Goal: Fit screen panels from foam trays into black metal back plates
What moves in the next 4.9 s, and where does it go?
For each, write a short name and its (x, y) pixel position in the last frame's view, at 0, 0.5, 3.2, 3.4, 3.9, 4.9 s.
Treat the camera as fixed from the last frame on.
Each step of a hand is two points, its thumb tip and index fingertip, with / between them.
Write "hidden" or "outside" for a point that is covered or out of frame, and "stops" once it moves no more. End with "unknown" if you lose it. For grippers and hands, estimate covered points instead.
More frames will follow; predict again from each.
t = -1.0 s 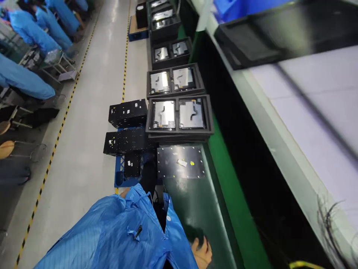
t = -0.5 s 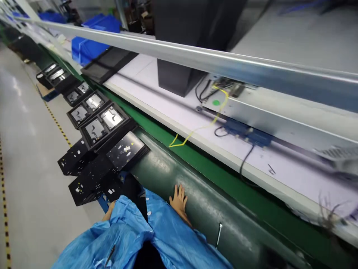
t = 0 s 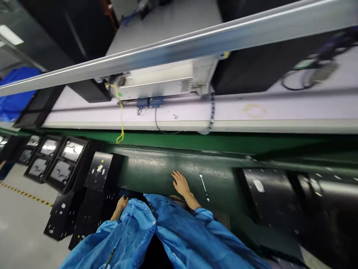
dark two-compartment foam tray: hidden hidden (175, 195) (153, 171) (160, 163) (163, 161)
black metal plate with yellow sticker: (99, 171) (99, 171) (99, 171) (99, 171) (99, 171) (135, 193)
right hand: (175, 182)/(171, 175) (174, 201)/(179, 188) (179, 206)/(183, 200) (163, 185)/(167, 180) (164, 173)/(170, 167) (167, 168)/(169, 164)

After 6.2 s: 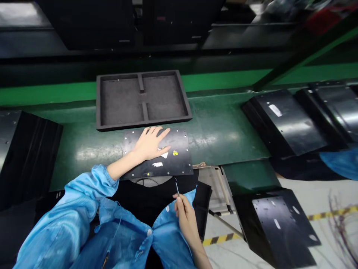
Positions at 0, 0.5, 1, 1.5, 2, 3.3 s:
slim metal wrench: (177, 190) (182, 188) (188, 185) (194, 180) hidden (285, 161)
black metal plate with yellow sticker: (158, 152) (157, 153) (156, 153) (155, 154) (150, 145) (154, 154)
left hand: (169, 147)/(168, 130) (169, 147)/(169, 130) (169, 149)/(169, 131) (165, 172)/(174, 169) (155, 153)/(182, 151) (160, 172)/(160, 152)
right hand: (178, 197)/(173, 198) (179, 193)/(177, 186) unknown

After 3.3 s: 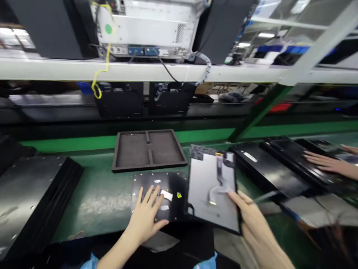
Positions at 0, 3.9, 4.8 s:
slim metal wrench: (263, 197) (191, 238) (187, 244)
plain black metal plate: (25, 202) (169, 206) (163, 195)
screen panel with ribbon cable: (213, 188) (132, 150) (132, 150)
left hand: (166, 219)/(166, 194) (159, 237)/(165, 215) (167, 187)/(167, 177)
right hand: (222, 189)/(222, 188) (175, 228)/(180, 256) (189, 250)/(185, 265)

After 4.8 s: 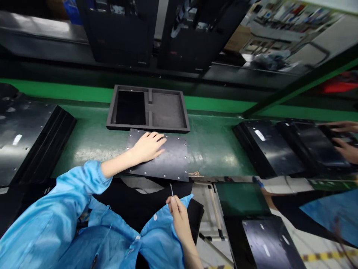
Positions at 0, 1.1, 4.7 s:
left hand: (164, 149)/(165, 141) (175, 148)/(175, 136) (44, 165)/(28, 146)

